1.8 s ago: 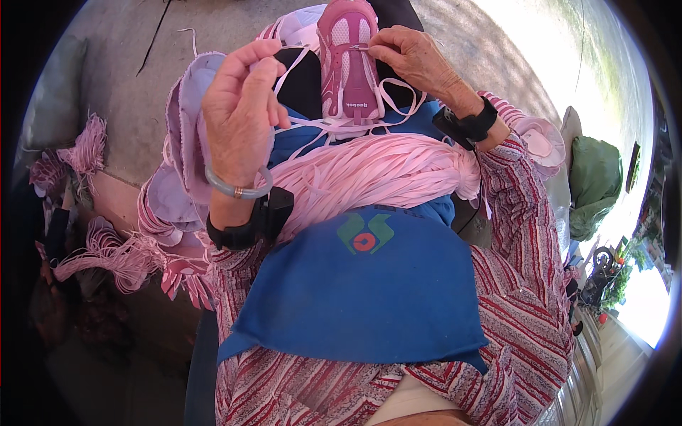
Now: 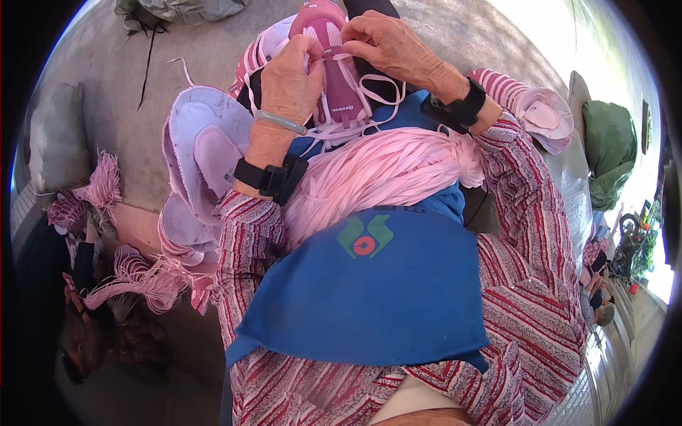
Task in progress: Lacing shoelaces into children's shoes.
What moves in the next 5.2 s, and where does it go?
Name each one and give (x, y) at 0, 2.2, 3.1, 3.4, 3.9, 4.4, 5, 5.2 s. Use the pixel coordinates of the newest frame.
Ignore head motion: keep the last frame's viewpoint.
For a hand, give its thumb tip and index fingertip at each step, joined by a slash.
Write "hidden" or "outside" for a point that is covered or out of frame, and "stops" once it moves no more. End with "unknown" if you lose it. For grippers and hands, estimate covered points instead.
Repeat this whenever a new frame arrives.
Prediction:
pink shoelace: (337, 56) hidden (163, 217) (338, 35) (365, 58) (446, 246) (332, 51) (331, 52)
right hand: (348, 42)/(350, 37) (357, 99)/(375, 81) (358, 44)/(359, 44) (386, 81)/(377, 41) (422, 38)/(383, 33) (607, 70)/(611, 59) (356, 49)/(354, 38) (356, 56)/(357, 51)

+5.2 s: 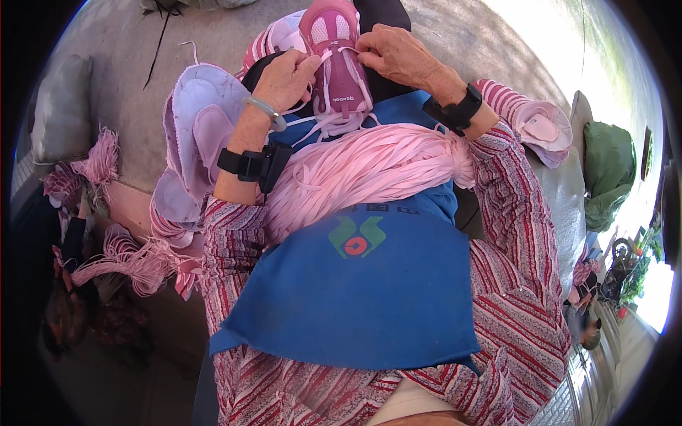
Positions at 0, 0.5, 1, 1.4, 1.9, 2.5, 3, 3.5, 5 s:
left hand: (318, 57)/(309, 70) (318, 59)/(315, 65) (320, 36)/(311, 35) (294, 58)/(295, 49) (311, 51)/(306, 48) (309, 50)/(306, 53) (298, 55)/(303, 54) (307, 48)/(302, 49) (307, 43)/(293, 46)
right hand: (360, 54)/(362, 49) (362, 42)/(364, 55) (368, 29)/(370, 28) (380, 46)/(380, 45) (369, 42)/(371, 48) (351, 42)/(363, 42) (362, 36)/(368, 45) (359, 41)/(364, 44) (358, 42)/(363, 49)

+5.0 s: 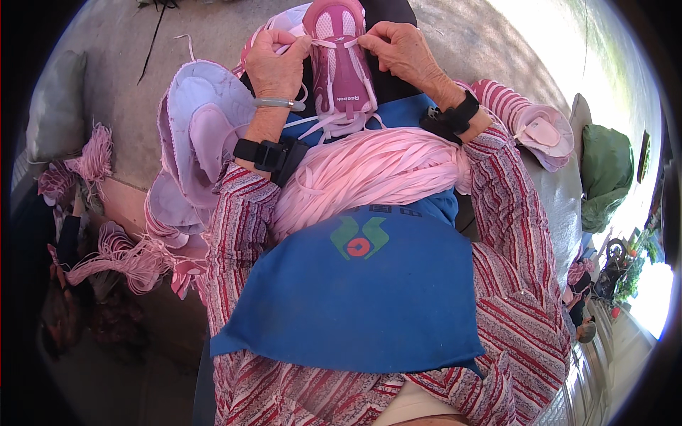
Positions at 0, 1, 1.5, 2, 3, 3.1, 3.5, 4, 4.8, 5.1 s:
pink child's shoe upper: (341, 64) (341, 64) (341, 64) (348, 67) (360, 73) (360, 74) (359, 67) (358, 70) (346, 66) (341, 68)
pink shoelace: (337, 44) (338, 44) (340, 44) (343, 43) (356, 41) (357, 39) (358, 42) (357, 47) (333, 40) (336, 42)
left hand: (310, 38)/(295, 41) (318, 41)/(301, 42) (324, 45)/(307, 45) (332, 71)/(316, 46) (354, 47)/(341, 43) (351, 44)/(340, 37) (357, 50)/(345, 46) (356, 54)/(345, 51) (340, 63)/(326, 43) (334, 68)/(315, 39)
right hand: (364, 38)/(369, 46) (364, 39)/(366, 43) (361, 46)/(368, 43) (373, 68)/(379, 48) (374, 65)/(367, 52) (374, 65)/(365, 51) (373, 50)/(368, 41) (378, 65)/(368, 47) (348, 49)/(351, 51) (339, 61)/(348, 63)

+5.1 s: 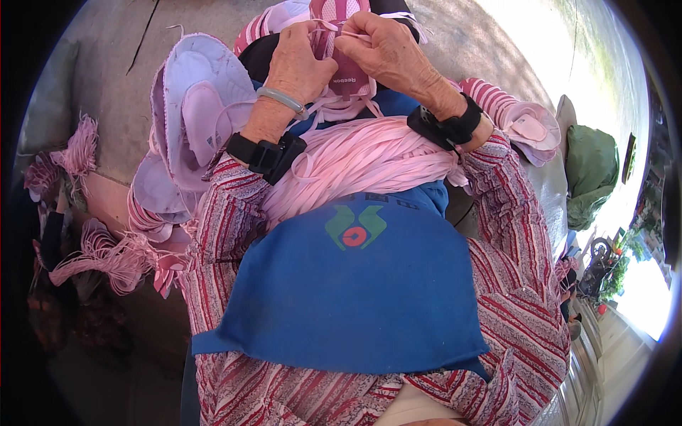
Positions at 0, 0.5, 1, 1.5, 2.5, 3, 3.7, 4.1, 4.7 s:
pink child's shoe upper: (339, 53) (337, 53) (336, 52) (335, 49) (339, 33) (338, 49) stops
pink shoelace: (335, 29) (331, 29) (326, 26) (330, 30) (358, 125) (460, 97) (350, 58) (357, 54) (353, 106)
left hand: (329, 55)/(312, 26) (317, 48)/(318, 26) (316, 46)/(309, 23) (312, 45)/(322, 27) (374, 44)/(387, 62) (454, 231)/(446, 223) (377, 89)/(370, 92) (352, 65)/(350, 63) (336, 35)/(350, 55)
right hand: (338, 44)/(346, 48) (342, 43)/(351, 40) (333, 30)/(347, 35) (334, 35)/(349, 40) (420, 148)/(432, 166) (480, 123)/(457, 142) (363, 60)/(363, 73) (361, 66)/(356, 80) (365, 90)/(365, 86)

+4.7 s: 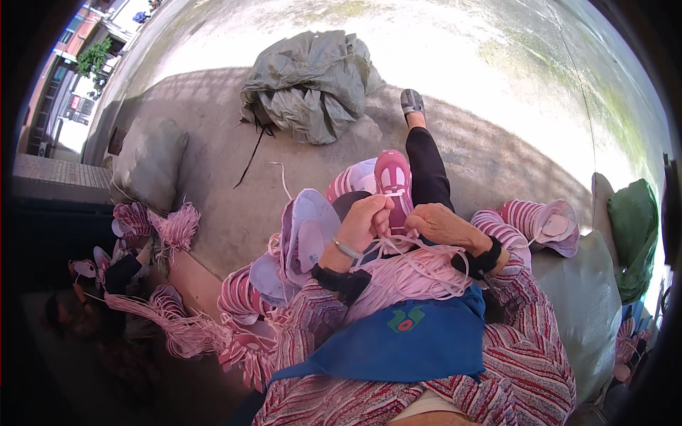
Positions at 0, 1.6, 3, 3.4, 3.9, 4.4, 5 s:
pink shoelace: (403, 241) (396, 199) (392, 200) (387, 200) (382, 196) (393, 197) (392, 196)
left hand: (389, 195)/(398, 207) (366, 203)/(365, 194) (368, 211)/(369, 210) (369, 207)/(368, 205) (372, 196)/(371, 196) (377, 198)/(377, 197) (386, 211)/(375, 195)
right hand: (410, 229)/(411, 227) (417, 197)/(414, 190) (438, 209)/(440, 205) (414, 211)/(409, 203) (400, 216)/(395, 209) (416, 192)/(416, 187) (416, 196)/(418, 197)

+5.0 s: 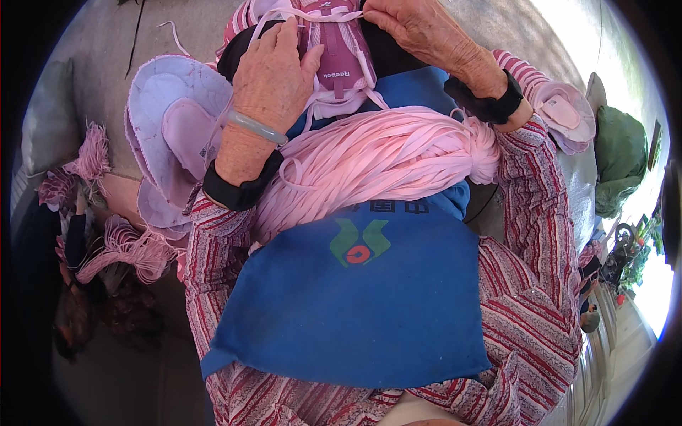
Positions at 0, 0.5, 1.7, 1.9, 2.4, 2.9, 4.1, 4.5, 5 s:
pink child's shoe upper: (336, 43) (337, 44) (353, 41) (361, 42) (335, 41) (335, 40) (332, 51) (336, 54) (329, 25)
pink shoelace: (328, 17) (326, 20) (357, 13) (409, 12) (313, 44) (315, 18) (318, 29) (313, 30) (376, 187)
left hand: (316, 43)/(295, 19) (315, 45)/(305, 21) (350, 26)/(351, 13) (354, 24)/(351, 12) (306, 56)/(304, 59) (314, 38)/(301, 28) (311, 30)/(306, 21) (313, 33)/(305, 25) (368, 28)/(396, 51)
right hand: (376, 17)/(380, 18) (363, 26)/(364, 23) (371, 43)/(368, 21) (373, 38)/(364, 18) (353, 42)/(334, 16) (351, 44)/(338, 31) (329, 36)/(335, 27) (328, 33)/(333, 28) (465, 293)/(450, 279)

